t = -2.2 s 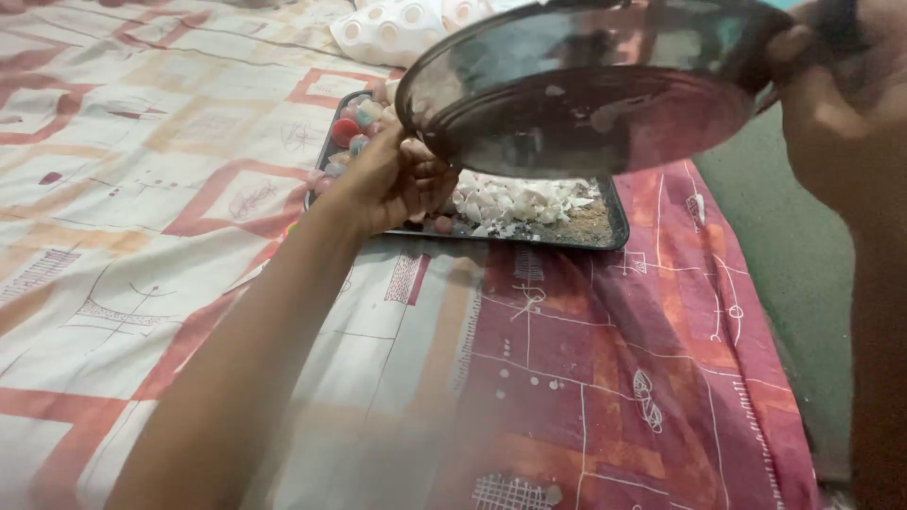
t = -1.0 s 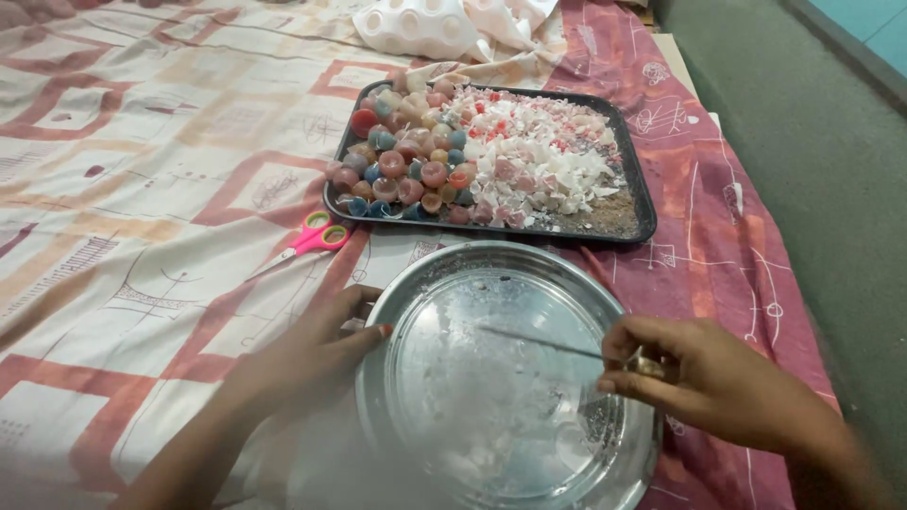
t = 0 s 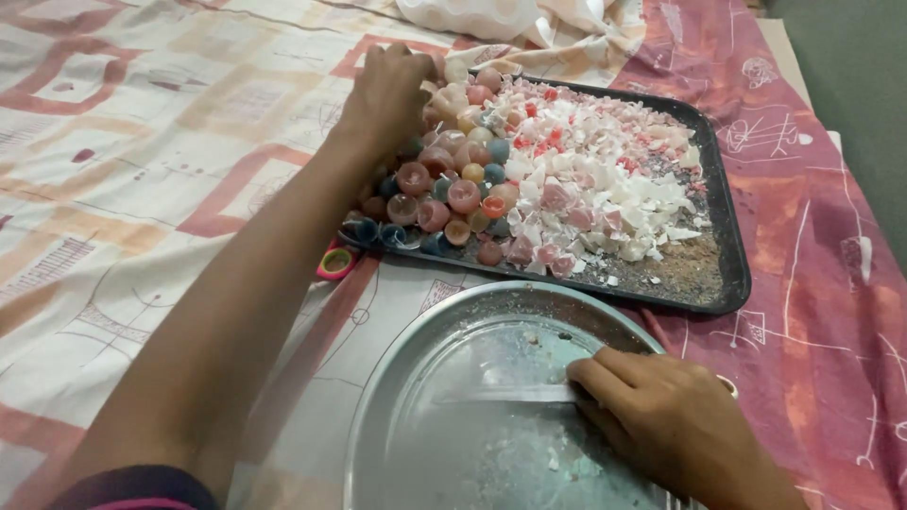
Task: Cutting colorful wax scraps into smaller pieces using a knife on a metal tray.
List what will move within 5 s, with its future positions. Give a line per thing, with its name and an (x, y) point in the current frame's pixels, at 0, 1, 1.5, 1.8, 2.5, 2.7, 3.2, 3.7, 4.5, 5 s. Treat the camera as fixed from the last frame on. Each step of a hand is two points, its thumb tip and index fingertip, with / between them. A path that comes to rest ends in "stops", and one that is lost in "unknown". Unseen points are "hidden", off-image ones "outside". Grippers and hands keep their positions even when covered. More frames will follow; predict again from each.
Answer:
knife: (556, 394) (553, 402) (644, 364) (613, 443) (589, 481) (563, 476) (538, 485) (605, 438) (574, 409) (567, 411)
round whitish wax piece: hidden hidden hidden (476, 484) (485, 463) (495, 446) stops
left hand: (423, 97)/(433, 80) (469, 75)/(454, 75) outside/(499, 489) outside/(474, 500) outside/(478, 455) (467, 482)/(451, 418) (591, 374)/(566, 302) (556, 466)/(553, 319) (536, 381)/(547, 360) (527, 360)/(534, 341)
right hand: (577, 403)/(579, 378) (585, 406)/(584, 381) (640, 375)/(654, 348) (651, 508)/(639, 465) outside/(621, 470) outside/(597, 496) outside/(566, 492) (609, 498)/(607, 499) (585, 470)/(567, 456) (573, 475)/(558, 456)

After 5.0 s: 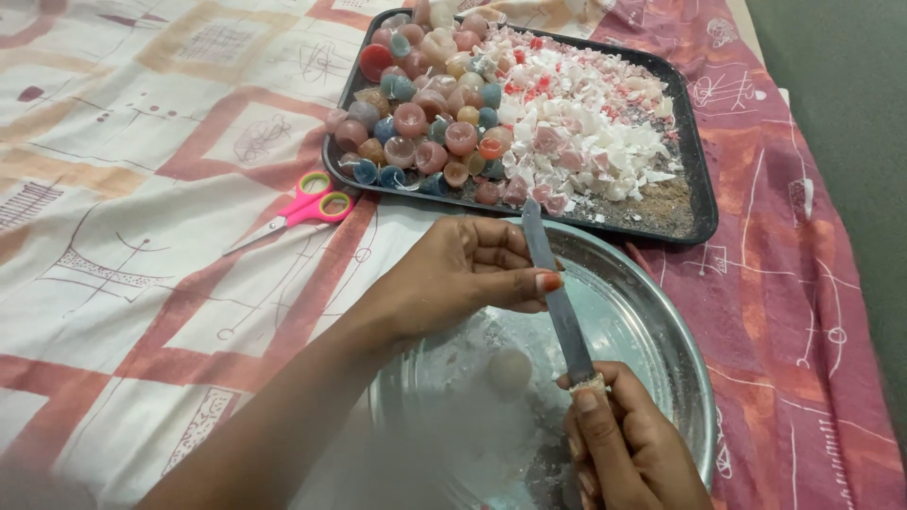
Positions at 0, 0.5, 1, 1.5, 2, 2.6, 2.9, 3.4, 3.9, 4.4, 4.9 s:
knife: (571, 343) (574, 341) (576, 342) (591, 337) (622, 332) (611, 336) (612, 337) (596, 359) (544, 391) (543, 396) (537, 391)
left hand: (548, 283)/(549, 271) (540, 264)/(540, 263) (532, 251)/(539, 238) (517, 224)/(523, 218) (503, 256)/(521, 241) (526, 277)/(522, 259) (536, 265)/(526, 251) (491, 239)/(504, 177) (551, 242)/(558, 206) (605, 311)/(583, 244) (590, 306)/(573, 232)
right hand: (580, 397)/(562, 385) (584, 390)/(565, 383) (589, 391)/(571, 381) (595, 393)/(580, 385) (628, 392)/(613, 380) (617, 392)/(606, 383) (620, 394)/(607, 384) (617, 416)/(613, 397) (570, 442)/(574, 406) (557, 434)/(567, 407) (562, 435)/(575, 415)

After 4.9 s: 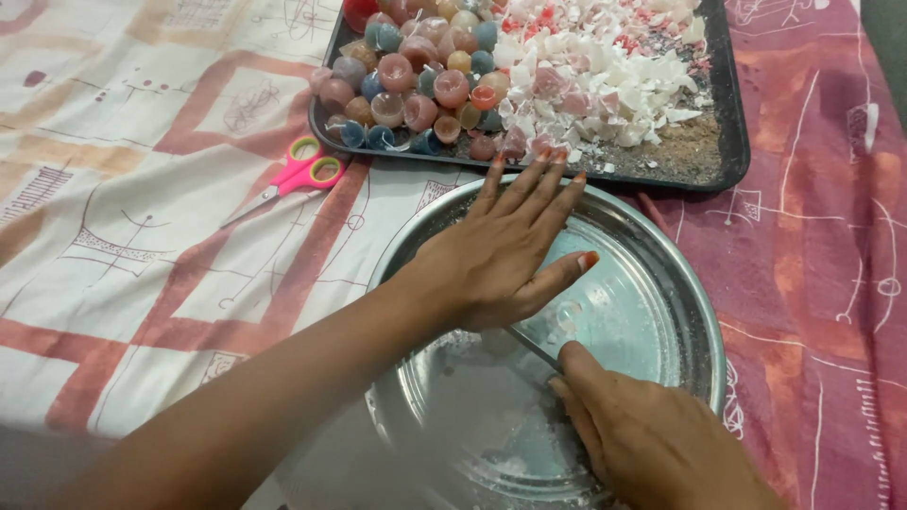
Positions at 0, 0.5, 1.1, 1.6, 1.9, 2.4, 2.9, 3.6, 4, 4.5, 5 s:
knife: (539, 351) (546, 360) (551, 369) (556, 364) (554, 366) (551, 356) (532, 373) (538, 363) stops
left hand: (587, 262)/(574, 176) (588, 270)/(559, 172) (591, 256)/(571, 177) (586, 240)/(569, 171) (578, 237)/(564, 166) (552, 250)/(536, 188) (553, 279)/(522, 205) (550, 261)/(522, 196) (541, 263)/(522, 209) (539, 264)/(514, 202) (535, 269)/(510, 193)
right hand: (563, 396)/(579, 375) (584, 402)/(587, 381) (572, 405)/(586, 388) (569, 401)/(592, 388) (567, 403)/(590, 388) (574, 386)/(585, 374) (550, 400)/(561, 385) (555, 389)/(568, 368) (555, 386)/(563, 369) (563, 364)/(571, 355) (565, 372)/(582, 364)

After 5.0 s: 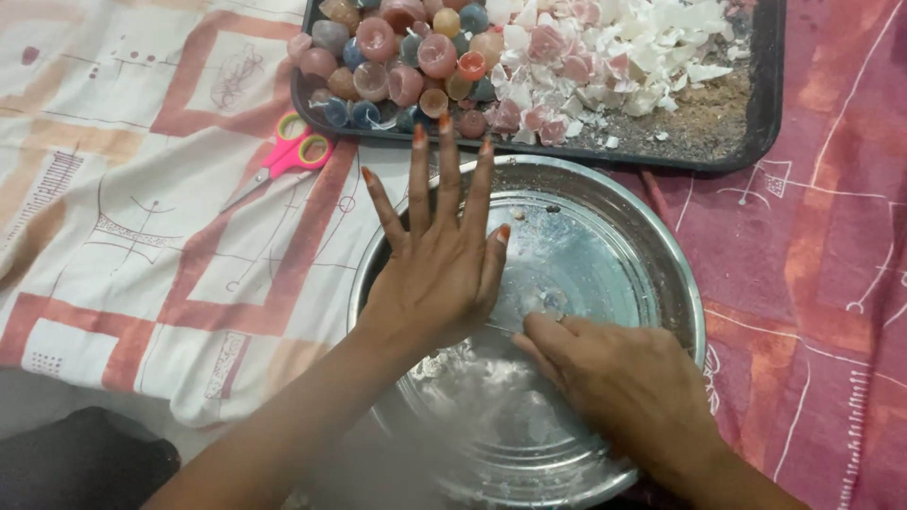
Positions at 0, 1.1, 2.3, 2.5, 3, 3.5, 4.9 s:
knife: (503, 330) (503, 326) (573, 313) (555, 315) (507, 320) (517, 310) (508, 314)
left hand: (502, 236)/(474, 146) (499, 231)/(481, 142) (480, 334)/(472, 297) (476, 326)/(461, 316) (466, 336)/(457, 329) (471, 320)/(458, 312) (472, 321)/(460, 310)
right hand: (521, 347)/(545, 334) (521, 348)/(543, 326) (577, 367)/(590, 346) (564, 364)/(576, 342) (515, 374)/(527, 346) (529, 358)/(542, 334) (514, 373)/(526, 351)

